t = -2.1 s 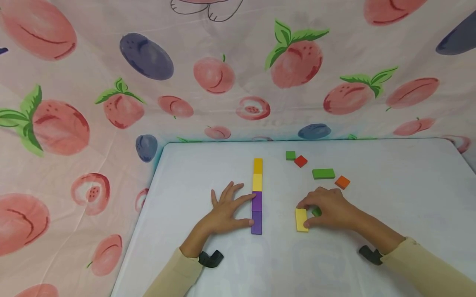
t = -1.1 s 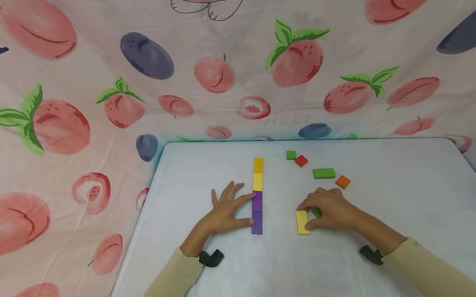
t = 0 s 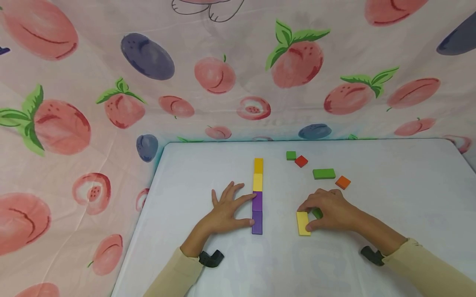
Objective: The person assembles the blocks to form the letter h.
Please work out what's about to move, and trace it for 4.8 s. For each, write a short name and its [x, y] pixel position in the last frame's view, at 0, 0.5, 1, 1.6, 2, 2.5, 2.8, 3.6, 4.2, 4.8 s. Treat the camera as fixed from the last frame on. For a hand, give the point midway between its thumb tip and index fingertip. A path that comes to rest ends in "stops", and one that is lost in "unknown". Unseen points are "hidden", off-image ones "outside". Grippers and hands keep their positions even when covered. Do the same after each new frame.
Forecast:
green rectangular block: [318, 213] [318, 213] [318, 213] [318, 213] [323, 211] [323, 211] [325, 211] [322, 204] [315, 200] [310, 196]
right hand: [303, 221] [304, 221] [304, 217] [320, 209] [322, 211] [322, 212] [322, 213] [316, 201] [312, 196] [309, 189]

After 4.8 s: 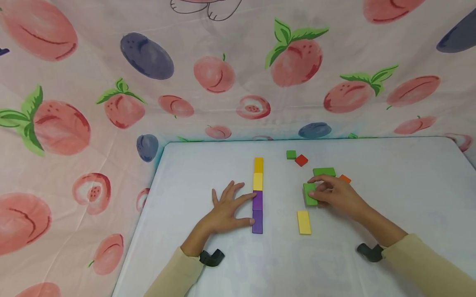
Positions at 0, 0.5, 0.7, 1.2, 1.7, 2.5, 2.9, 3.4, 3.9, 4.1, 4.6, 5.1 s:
green rectangular block: [310, 195] [306, 194] [304, 194] [303, 197] stops
right hand: [309, 188] [306, 189] [305, 190] [303, 193] [302, 194] [303, 196] stops

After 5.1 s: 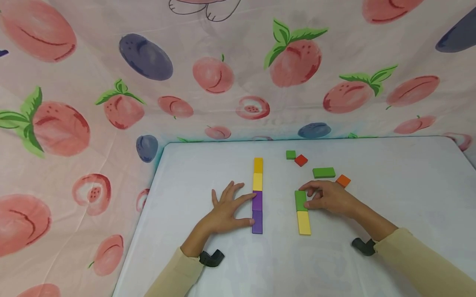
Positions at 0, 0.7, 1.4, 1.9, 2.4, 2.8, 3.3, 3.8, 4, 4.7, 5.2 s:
right hand: [303, 198] [303, 198] [302, 198] [302, 199] [304, 196] [314, 180] [326, 166] [326, 167] [326, 168] [327, 172] [326, 172]

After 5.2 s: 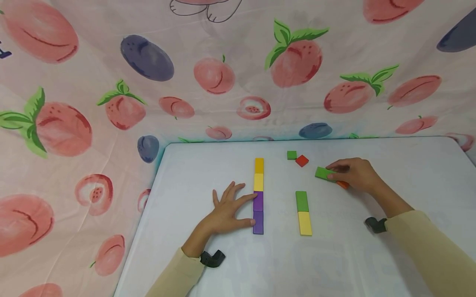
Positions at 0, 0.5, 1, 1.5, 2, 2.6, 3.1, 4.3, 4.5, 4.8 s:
green rectangular block: [326, 174] [319, 172] [304, 172] [292, 173] [285, 174] [281, 175] [278, 176] [273, 176] stops
right hand: [327, 173] [320, 169] [306, 169] [293, 169] [286, 170] [282, 171] [279, 172] [274, 172] [275, 170] [279, 174]

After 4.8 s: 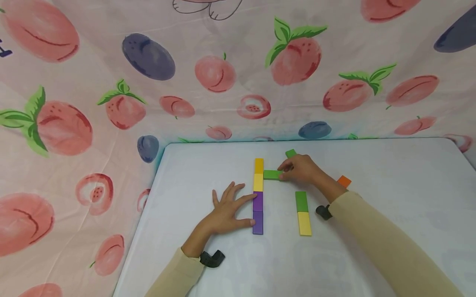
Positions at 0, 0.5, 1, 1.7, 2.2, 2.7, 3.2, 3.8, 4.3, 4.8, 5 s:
right hand: [279, 173] [279, 174] [280, 175] [280, 174] [280, 174] [279, 173] [280, 173] [288, 161] [300, 153] [301, 158] [301, 158]

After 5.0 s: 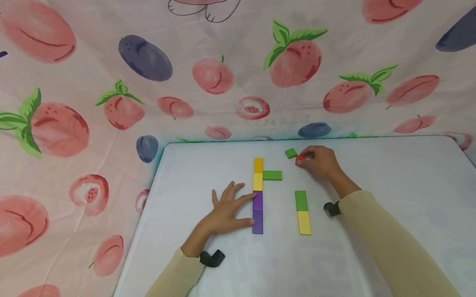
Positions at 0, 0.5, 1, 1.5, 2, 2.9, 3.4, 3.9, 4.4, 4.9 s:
red square block: [300, 160] [298, 162] [293, 167] [291, 175] [289, 176] stops
right hand: [300, 159] [297, 160] [293, 165] [290, 171] [289, 173] stops

